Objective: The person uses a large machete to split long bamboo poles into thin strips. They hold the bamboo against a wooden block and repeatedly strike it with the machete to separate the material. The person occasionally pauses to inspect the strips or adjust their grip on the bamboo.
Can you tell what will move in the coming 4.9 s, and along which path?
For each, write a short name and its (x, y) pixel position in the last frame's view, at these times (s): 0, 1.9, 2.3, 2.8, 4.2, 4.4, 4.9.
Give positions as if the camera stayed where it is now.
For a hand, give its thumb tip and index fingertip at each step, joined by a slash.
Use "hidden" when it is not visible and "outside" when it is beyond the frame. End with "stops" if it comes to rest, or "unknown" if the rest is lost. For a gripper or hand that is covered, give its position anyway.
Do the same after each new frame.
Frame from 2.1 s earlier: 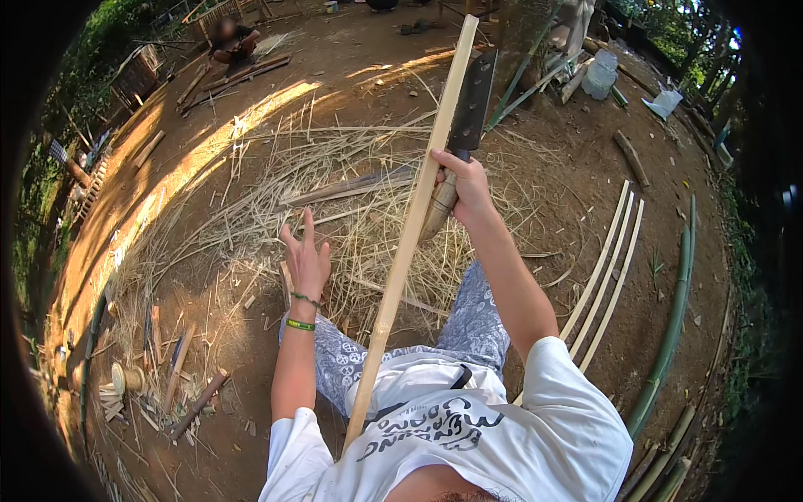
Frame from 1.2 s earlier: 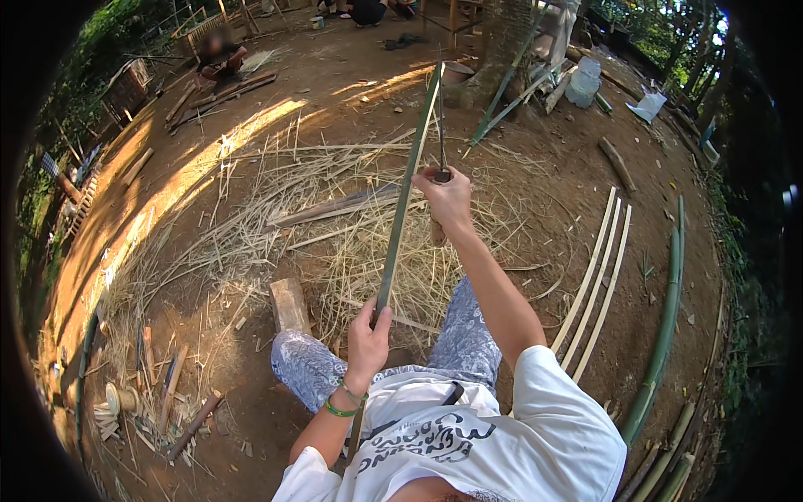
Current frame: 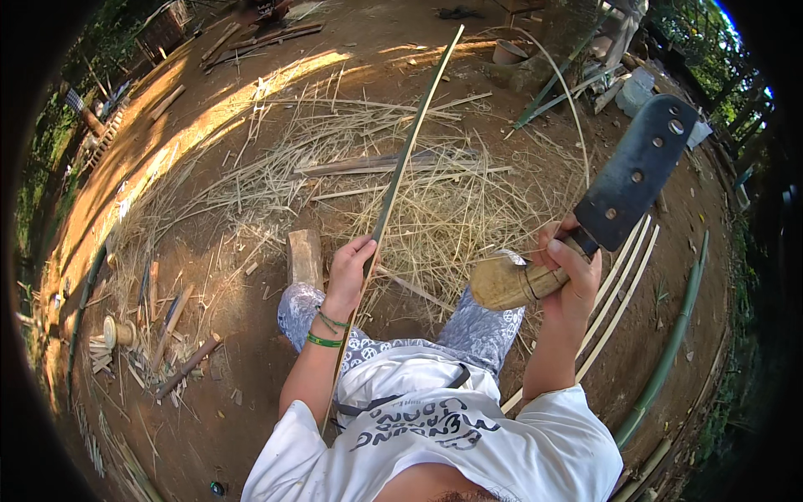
machete with wooden handle: (602, 211) (472, 187) (452, 212) (424, 241) (394, 266) (390, 269) (402, 238)
thin bamboo strip: (374, 245) (392, 249) (392, 250) (388, 260) (382, 288) (381, 292) (380, 272)
left hand: (373, 242)/(382, 237) (387, 265)/(394, 246) (383, 263)/(394, 247) (338, 248)/(390, 254) (372, 292)/(384, 298) (374, 288)/(386, 291) (382, 285)/(379, 275)
right hand: (555, 245)/(566, 226) (491, 176)/(490, 211) (475, 198)/(479, 229) (440, 253)/(450, 277) (417, 290)/(423, 299) (409, 294)/(416, 301) (389, 281)/(398, 280)

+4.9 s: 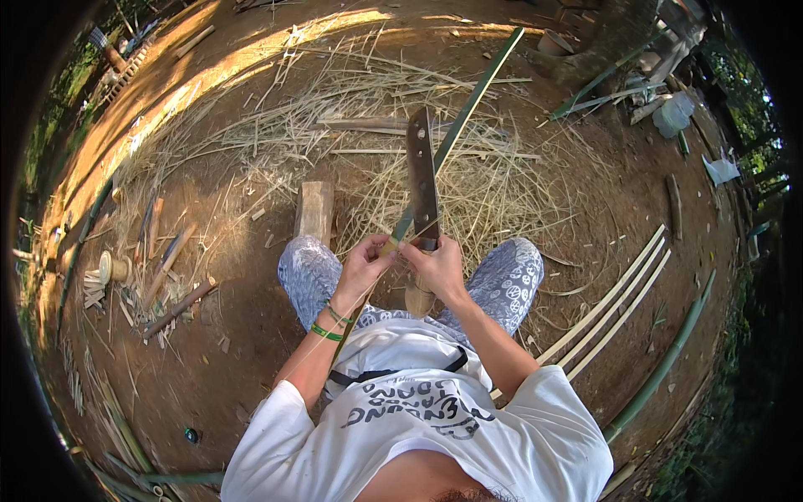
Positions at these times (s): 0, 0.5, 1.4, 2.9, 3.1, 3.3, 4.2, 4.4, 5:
machete with wooden handle: (424, 207) (440, 191) (455, 186) (395, 230) (411, 206) (416, 195) (432, 183) (432, 185) (549, 115)
thin bamboo strip: (395, 238) (394, 216) (406, 205) (404, 209) (392, 228) (401, 220) (408, 222) (405, 221) (427, 253)
left hand: (394, 252)/(392, 240) (386, 242)/(381, 231) (400, 219)/(398, 206) (398, 231)/(405, 234) (400, 233)/(400, 244) (402, 232)/(406, 244) (394, 260)/(397, 252) (380, 276)/(384, 258) (358, 323)/(376, 326)
right hand: (404, 249)/(412, 249) (403, 225)/(412, 225) (427, 228)/(434, 224) (431, 253)/(440, 235) (445, 233)/(457, 217) (451, 216)/(460, 201) (465, 200)/(471, 194) (471, 199)/(478, 192) (548, 146)/(559, 154)

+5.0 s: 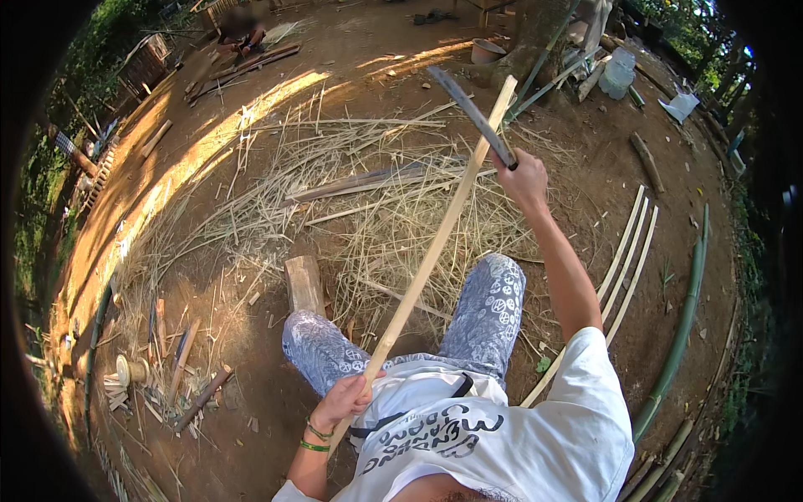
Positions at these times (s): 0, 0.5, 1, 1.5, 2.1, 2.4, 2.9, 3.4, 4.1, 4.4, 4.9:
machete with wooden handle: (487, 132) (405, 291) (438, 213) (432, 213) (456, 136) (501, 98) (523, 104) (538, 106) (539, 163) (474, 240) (469, 261)
thin bamboo strip: (410, 299) (413, 273) (394, 276) (389, 277) (377, 272) (388, 273) (393, 283) (393, 291) (323, 315) (311, 309) (388, 224)
left hand: (363, 378)/(382, 377) (385, 330)/(407, 331) (357, 365)/(378, 365) (342, 393)/(362, 393) (331, 419)/(350, 422) (329, 430)/(346, 432) (334, 411)/(332, 399) (340, 416)/(326, 401) (298, 373)/(311, 382) (306, 341)/(305, 342) (400, 233)/(384, 225)
right hand: (494, 162)/(508, 165) (448, 293)/(451, 282) (468, 229)/(476, 222) (465, 219)/(470, 210) (484, 154)/(492, 145) (511, 121)/(520, 120) (511, 106)/(503, 112) (511, 107)/(510, 107) (527, 167)/(537, 168) (478, 260)/(491, 252) (343, 351)/(336, 340)

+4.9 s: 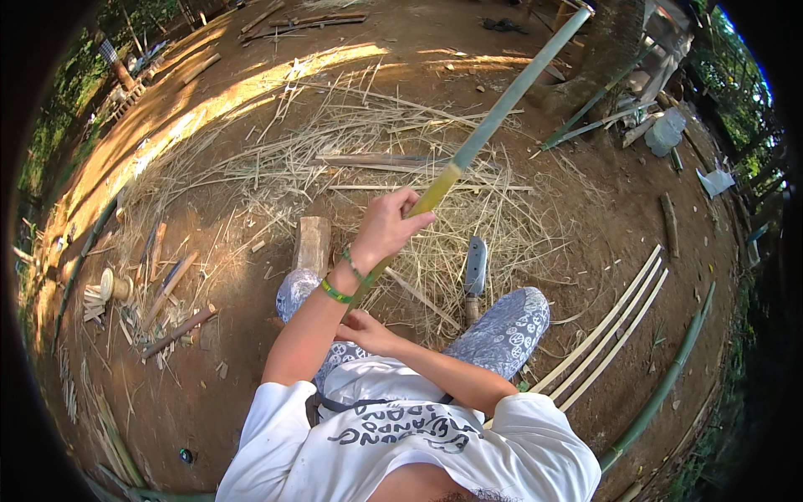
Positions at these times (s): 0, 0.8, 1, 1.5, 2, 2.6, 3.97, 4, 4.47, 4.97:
machete with wooden handle: (474, 276) (474, 276) (474, 276) (474, 276) (474, 276) (474, 276) (483, 201) (490, 190) (570, 100) (661, 143)
thin bamboo strip: (420, 207) (459, 228) (485, 230) (548, 279) (554, 433) (582, 379) stops
left hand: (431, 219)/(416, 207) (304, 357)/(283, 360) (362, 329)/(342, 329) (558, 293)/(538, 290) (470, 266)/(460, 253) (382, 281)/(376, 270) (515, 191)/(550, 217) (525, 184)/(555, 207) (590, 84)/(597, 110) (609, 88)/(597, 90)
right hand: (339, 320)/(334, 308) (535, 165)/(521, 165) (523, 218)/(509, 218) (472, 311)/(456, 301) (492, 473)/(484, 481) (535, 334)/(537, 330) (516, 219)/(520, 230) (521, 212)/(522, 221) (596, 95)/(589, 109) (659, 137)/(658, 141)

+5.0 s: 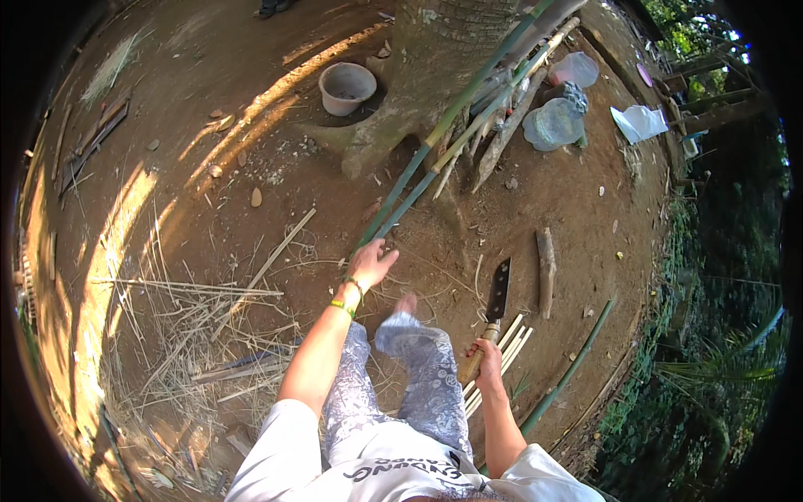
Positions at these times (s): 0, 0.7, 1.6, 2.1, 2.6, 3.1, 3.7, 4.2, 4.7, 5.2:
machete with wooden handle: (494, 314) (526, 270) (580, 263) (502, 412) outside outside outside outside outside outside
wide green split bamboo slat: (452, 115) (458, 100) (437, 149) (353, 304) (343, 422) (330, 457) (323, 448) (292, 464) outside outside
left hand: (399, 254)/(383, 241) (477, 88)/(461, 89) (342, 301)/(325, 295) (318, 497)/(307, 492) outside outside outside outside outside unknown
right hand: (478, 342)/(477, 343) (518, 301)/(517, 303) (548, 307)/(546, 306) (466, 443)/(472, 433) outside outside outside outside outside outside

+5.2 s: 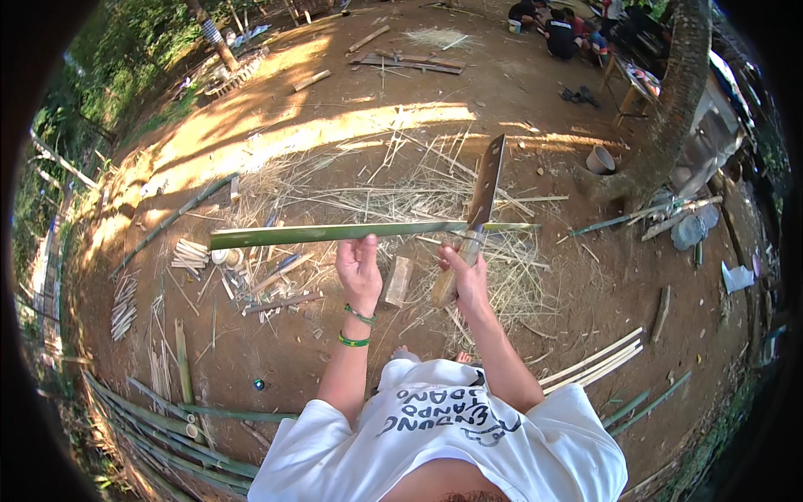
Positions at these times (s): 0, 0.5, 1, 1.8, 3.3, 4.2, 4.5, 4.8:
machete with wooden handle: (478, 216) (485, 250) (461, 246) (456, 241) (355, 428) (393, 453) (399, 458) (389, 473)
wide green split bamboo slat: (370, 230) (373, 262) (349, 256) (351, 190) (430, 384) (449, 414) (447, 459) (442, 460)
left hand: (368, 236)/(367, 229) (388, 265)/(372, 233) (266, 274)/(250, 262) (271, 167)/(258, 140) (369, 388)/(395, 351) (400, 418)/(412, 399) unknown
right hand: (447, 250)/(452, 246) (452, 253)/(459, 253) (425, 249)/(434, 252) (412, 279)/(420, 281) outside/(382, 495) outside stops

